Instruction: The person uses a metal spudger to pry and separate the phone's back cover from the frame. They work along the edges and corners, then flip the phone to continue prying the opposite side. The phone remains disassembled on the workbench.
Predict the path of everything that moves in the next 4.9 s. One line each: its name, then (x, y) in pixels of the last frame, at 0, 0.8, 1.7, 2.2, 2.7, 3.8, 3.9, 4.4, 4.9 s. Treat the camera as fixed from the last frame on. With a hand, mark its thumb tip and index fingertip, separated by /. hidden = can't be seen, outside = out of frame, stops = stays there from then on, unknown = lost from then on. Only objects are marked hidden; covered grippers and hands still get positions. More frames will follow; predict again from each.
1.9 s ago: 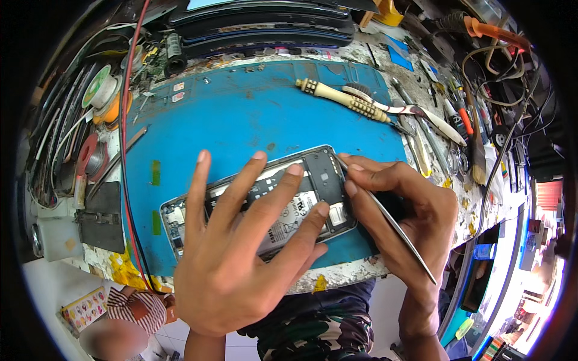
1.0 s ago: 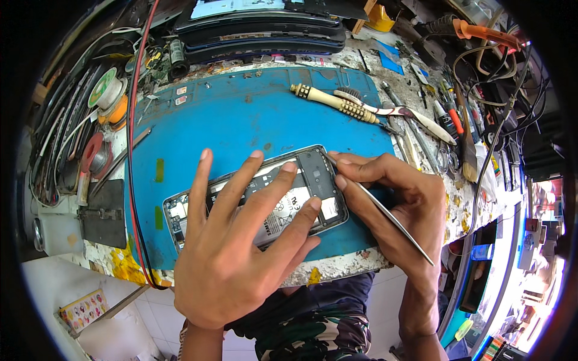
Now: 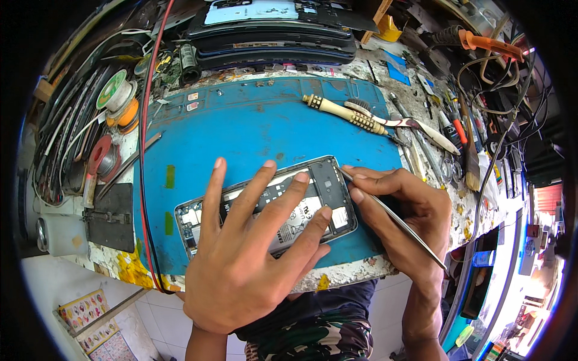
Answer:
metal tweezers (prying tool): (396, 219) (390, 214) (395, 228) (396, 232) (397, 253) (421, 246) (404, 208) (423, 222) (443, 238)
left hand: (312, 253)/(321, 215) (312, 254)/(321, 215) (306, 246)/(322, 211) (303, 244)/(322, 209) (304, 246)/(322, 212) (345, 243)/(339, 207) (350, 225)/(345, 189) (355, 215)/(337, 149) (337, 242)/(325, 178)
right hand: (353, 199)/(352, 188) (349, 194)/(349, 180) (356, 206)/(357, 198) (357, 204)/(357, 194) (363, 227)/(365, 219) (399, 235)/(395, 225) (396, 219)/(397, 215) (442, 158)/(424, 153) (427, 193)/(411, 190)

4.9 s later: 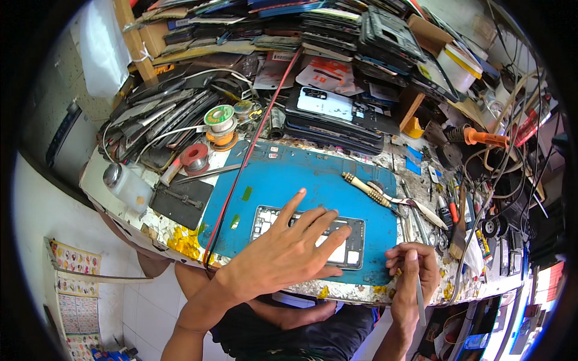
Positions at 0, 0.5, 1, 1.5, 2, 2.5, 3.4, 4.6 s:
metal tweezers (prying tool): (418, 284) (412, 286) (384, 280) (382, 272) (385, 274) stops
left hand: (340, 272)/(343, 226) (330, 281)/(343, 234) (329, 300)/(338, 240) (337, 303)/(337, 246) (200, 335)/(195, 329) (220, 348)/(214, 347) (217, 338)/(213, 337) (216, 335)/(214, 337)
right hand: (410, 249)/(400, 247) (401, 251)/(392, 245) (361, 260)/(368, 249) (364, 253)/(372, 248) (365, 258)/(372, 254) (361, 261)/(370, 254) (364, 254)/(372, 249) (366, 248)/(373, 247)

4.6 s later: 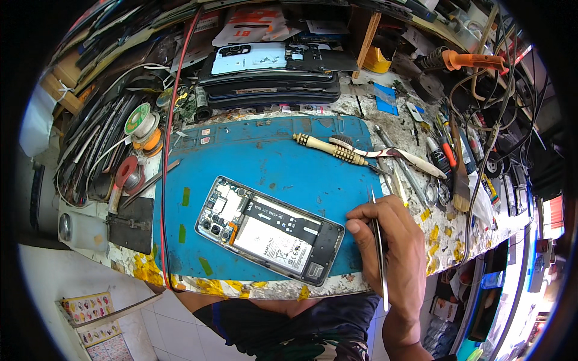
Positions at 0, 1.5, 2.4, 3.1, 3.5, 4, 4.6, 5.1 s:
opened smartphone with exposed battery: (268, 232) (268, 232) (267, 228) (257, 217) (258, 218) (251, 212) stops
metal tweezers (prying tool): (380, 250) (382, 267) (385, 271) (387, 251) (392, 249) (375, 284) (376, 276) (385, 274)
left hand: (235, 331)/(234, 333) (195, 320)/(189, 320) (335, 287)/(326, 258) (305, 271)/(313, 246) (313, 268)/(269, 202) (284, 283)/(273, 239) (300, 283)/(294, 266) (297, 280)/(301, 260)
right hand: (347, 225)/(356, 220) (352, 256)/(361, 239) (358, 254)/(367, 251) (351, 243)/(352, 214) (366, 216)/(374, 193) (346, 278)/(358, 260) (328, 281)/(343, 264) (325, 278)/(348, 264)

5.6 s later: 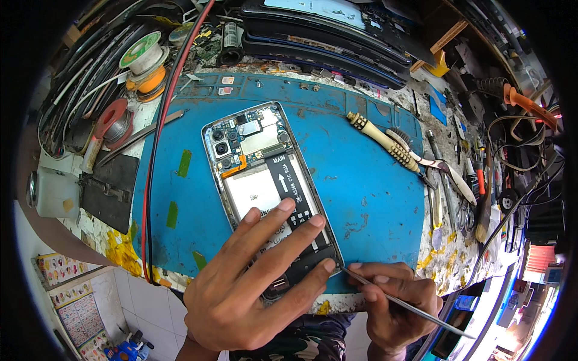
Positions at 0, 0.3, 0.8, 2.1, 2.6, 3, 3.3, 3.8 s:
metal tweezers (prying tool): (408, 306) (388, 315) (385, 314) (389, 314) (387, 311) (387, 310) (388, 310) (382, 310)
right hand: (347, 285)/(378, 281) (347, 285)/(376, 297) (343, 284)/(367, 290) (351, 279)/(368, 294) (347, 280)/(369, 292) (346, 279)/(365, 293) stops

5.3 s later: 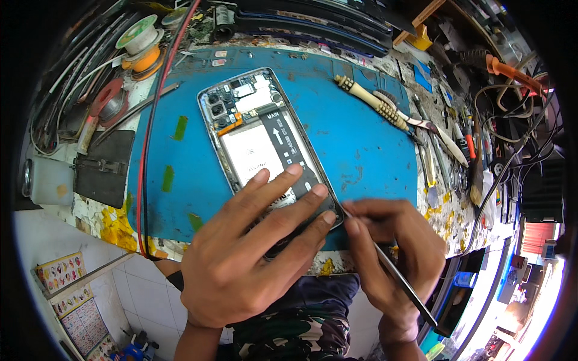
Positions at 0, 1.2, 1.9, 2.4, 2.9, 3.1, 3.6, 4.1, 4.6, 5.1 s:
metal tweezers (prying tool): (388, 264) (389, 255) (395, 275) (397, 274) (417, 300) (441, 275) (375, 234) (385, 237) (392, 225) (376, 265)
left hand: (307, 240)/(329, 219) (301, 239)/(326, 217) (300, 235)/(329, 214) (314, 246)/(323, 214) (320, 293)/(311, 292) (322, 350)/(300, 338) (312, 268)/(292, 202) (310, 290)/(285, 229) (313, 288)/(294, 231) (318, 290)/(294, 224)
right hand: (349, 224)/(362, 234) (344, 215)/(352, 208) (353, 230)/(360, 231) (348, 248)/(364, 252) (433, 306)/(372, 277) (479, 294)/(394, 243) (326, 226)/(362, 225) (339, 229)/(370, 235) (336, 210)/(373, 215) (347, 263)/(359, 247)

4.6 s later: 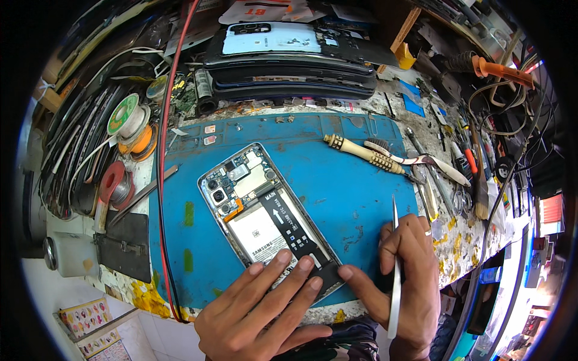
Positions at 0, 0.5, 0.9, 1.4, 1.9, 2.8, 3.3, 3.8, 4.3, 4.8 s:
metal tweezers (prying tool): (396, 268) (385, 304) (386, 307) (381, 304) (379, 301) (380, 288) (382, 287) (380, 283) (379, 279) (387, 292)
left hand: (332, 329)/(308, 284) (336, 330)/(307, 280) (346, 327)/(324, 268) (349, 324)/(319, 269) (349, 324)/(316, 267) (348, 320)/(322, 269) (348, 318)/(326, 268) (349, 316)/(325, 267) (346, 317)/(332, 268) (345, 317)/(332, 268)
right hand: (344, 262)/(378, 262) (359, 305)/(368, 292) (360, 305)/(372, 290) (357, 295)/(368, 294) (352, 290)/(365, 286) (353, 282)/(366, 281) (355, 281)/(369, 280) (361, 275)/(367, 274) (350, 272)/(361, 266) (359, 278)/(367, 274)

